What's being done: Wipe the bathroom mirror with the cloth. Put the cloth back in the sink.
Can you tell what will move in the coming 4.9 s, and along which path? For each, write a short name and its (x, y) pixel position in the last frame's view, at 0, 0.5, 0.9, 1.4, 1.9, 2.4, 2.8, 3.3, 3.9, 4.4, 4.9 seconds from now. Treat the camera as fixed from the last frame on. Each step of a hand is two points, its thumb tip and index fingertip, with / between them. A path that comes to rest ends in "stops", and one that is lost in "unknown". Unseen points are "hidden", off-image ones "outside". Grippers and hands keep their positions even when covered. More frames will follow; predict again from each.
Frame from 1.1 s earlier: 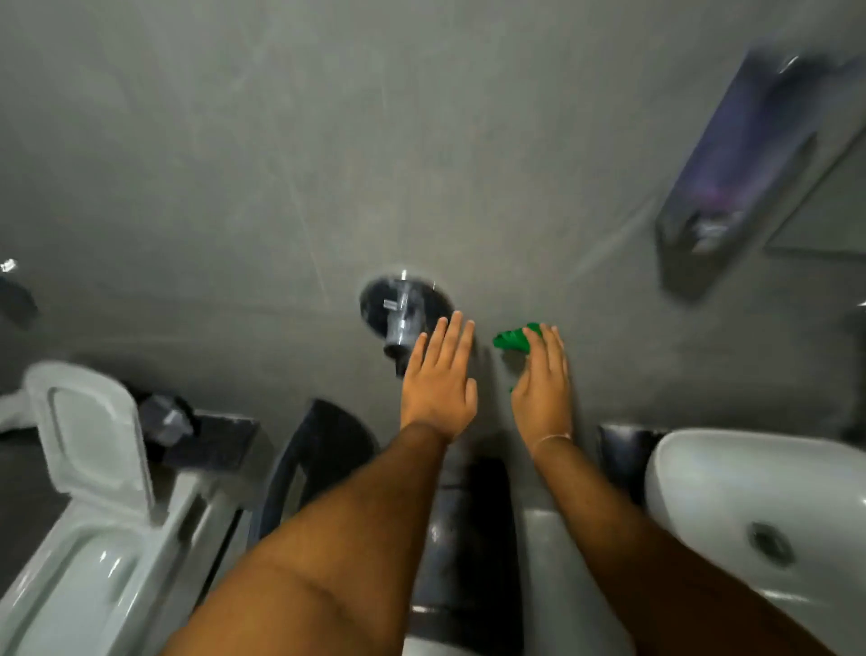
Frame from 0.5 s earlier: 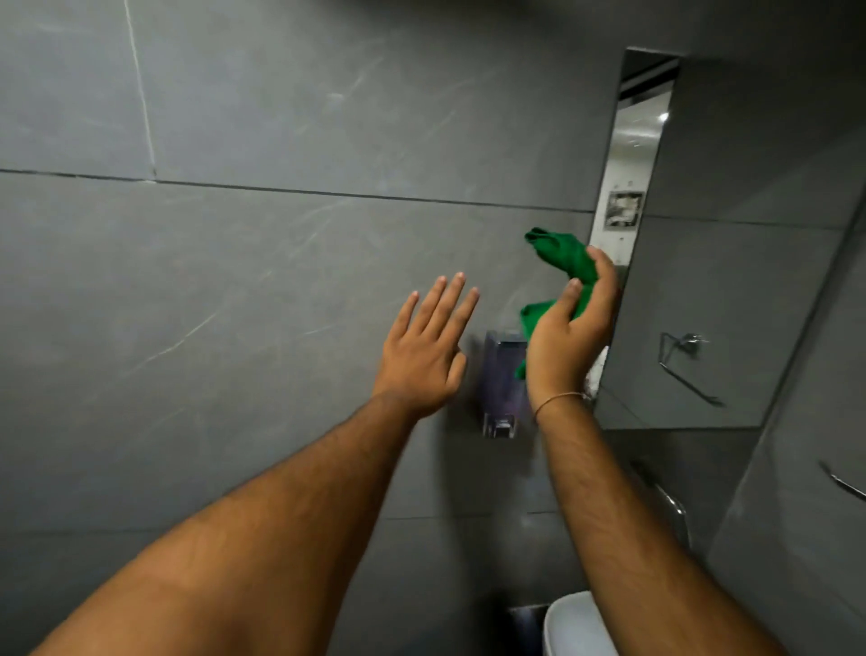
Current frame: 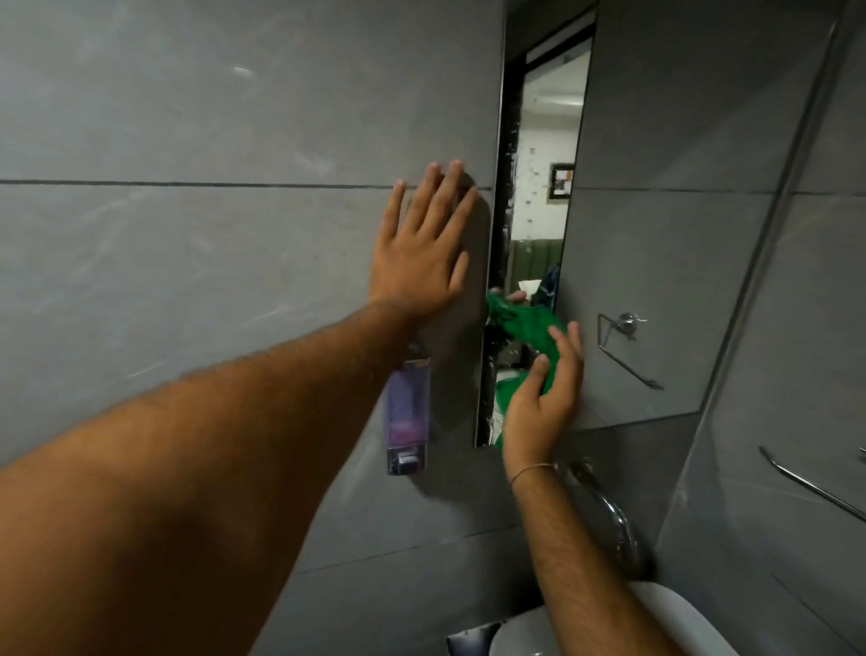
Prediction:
green cloth: (525, 344) (512, 410) (518, 284) (537, 13) (642, 28) (789, 40) (762, 174) (696, 393) (679, 324) (416, 40) (304, 624)
left hand: (467, 250)/(467, 181) (470, 244)/(473, 179) (472, 247)/(477, 180) (470, 245)/(471, 177) (473, 249)/(477, 180) (470, 249)/(477, 182) (472, 248)/(478, 181) (473, 249)/(478, 184) (469, 259)/(476, 184) (228, 232)/(194, 120) outside
right hand: (538, 361)/(545, 332) (501, 441)/(511, 424) (504, 319)/(524, 283) (527, 46)/outside (641, 51)/(670, 4) (791, 52)/(829, 21) (756, 200)/(787, 181) (685, 404)/(700, 405) (683, 341)/(694, 332) (422, 90)/(435, 45) (322, 646)/(325, 608)

